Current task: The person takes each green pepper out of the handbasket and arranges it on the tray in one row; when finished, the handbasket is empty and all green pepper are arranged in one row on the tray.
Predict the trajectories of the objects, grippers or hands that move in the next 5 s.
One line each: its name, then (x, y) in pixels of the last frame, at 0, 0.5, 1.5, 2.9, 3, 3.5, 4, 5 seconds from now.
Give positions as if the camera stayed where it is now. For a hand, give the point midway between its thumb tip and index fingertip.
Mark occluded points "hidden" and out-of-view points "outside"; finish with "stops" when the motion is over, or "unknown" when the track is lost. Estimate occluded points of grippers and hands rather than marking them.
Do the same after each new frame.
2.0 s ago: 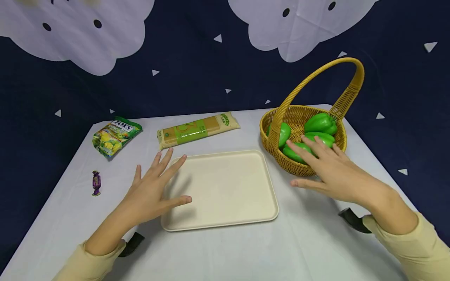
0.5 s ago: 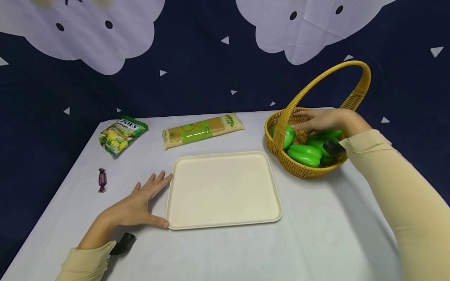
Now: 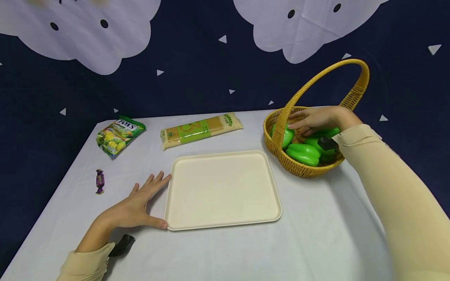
green bell pepper: (285, 136) (285, 136) (282, 135) (290, 131) (291, 131) (295, 128) (302, 126) (322, 127)
right hand: (288, 122) (287, 125) (286, 128) (289, 124) (289, 124) (294, 124) (303, 121) (326, 122)

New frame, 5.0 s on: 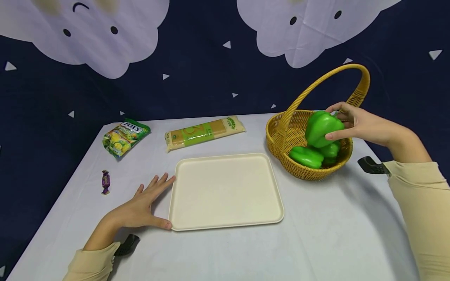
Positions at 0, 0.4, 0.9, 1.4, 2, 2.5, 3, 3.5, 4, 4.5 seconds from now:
green bell pepper: (323, 130) (328, 132) (311, 143) (275, 141) (239, 142) (222, 148) (210, 153) (201, 159) (196, 162) (192, 162)
right hand: (328, 124) (333, 128) (315, 136) (277, 139) (240, 140) (221, 146) (209, 153) (200, 159) (194, 161) (190, 162)

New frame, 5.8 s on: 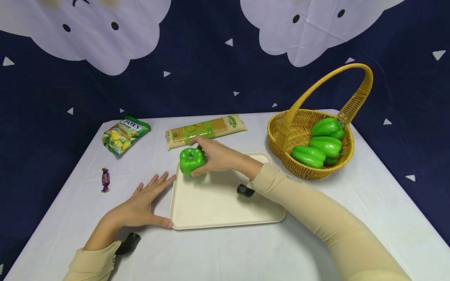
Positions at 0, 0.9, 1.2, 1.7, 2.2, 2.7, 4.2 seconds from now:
right hand: (190, 159) (212, 151) (228, 149) (258, 155) (297, 158) (310, 152) (307, 153)

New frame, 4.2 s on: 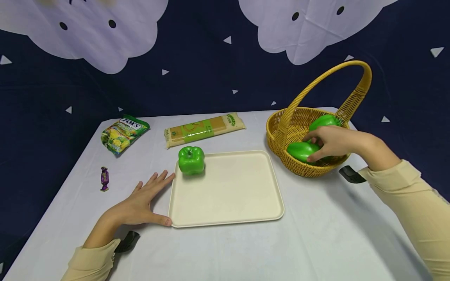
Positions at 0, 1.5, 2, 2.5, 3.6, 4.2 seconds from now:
green bell pepper: (304, 152) (301, 142) (302, 139) (308, 141) (259, 157) (234, 153)
right hand: (306, 151) (296, 140) (298, 138) (304, 140) (256, 158) (227, 153)

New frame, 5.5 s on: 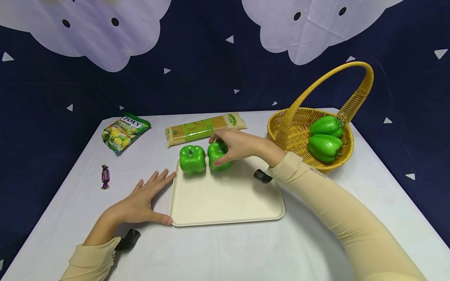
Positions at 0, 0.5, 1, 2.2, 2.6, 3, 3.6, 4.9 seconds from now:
right hand: (212, 154) (210, 154) (211, 154) (258, 148) (280, 148) (302, 144) (318, 141) (326, 145)

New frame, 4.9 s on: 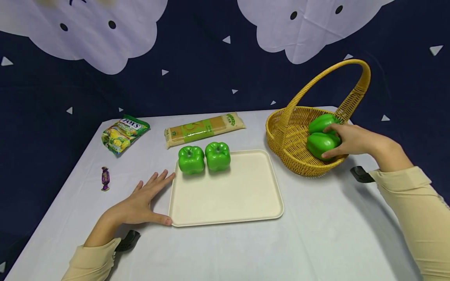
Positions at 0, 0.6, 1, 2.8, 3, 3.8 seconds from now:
green bell pepper: (323, 145) (322, 145) (320, 145) (308, 151) (298, 153) (261, 155)
right hand: (325, 144) (324, 143) (324, 141) (310, 151) (297, 153) (260, 155)

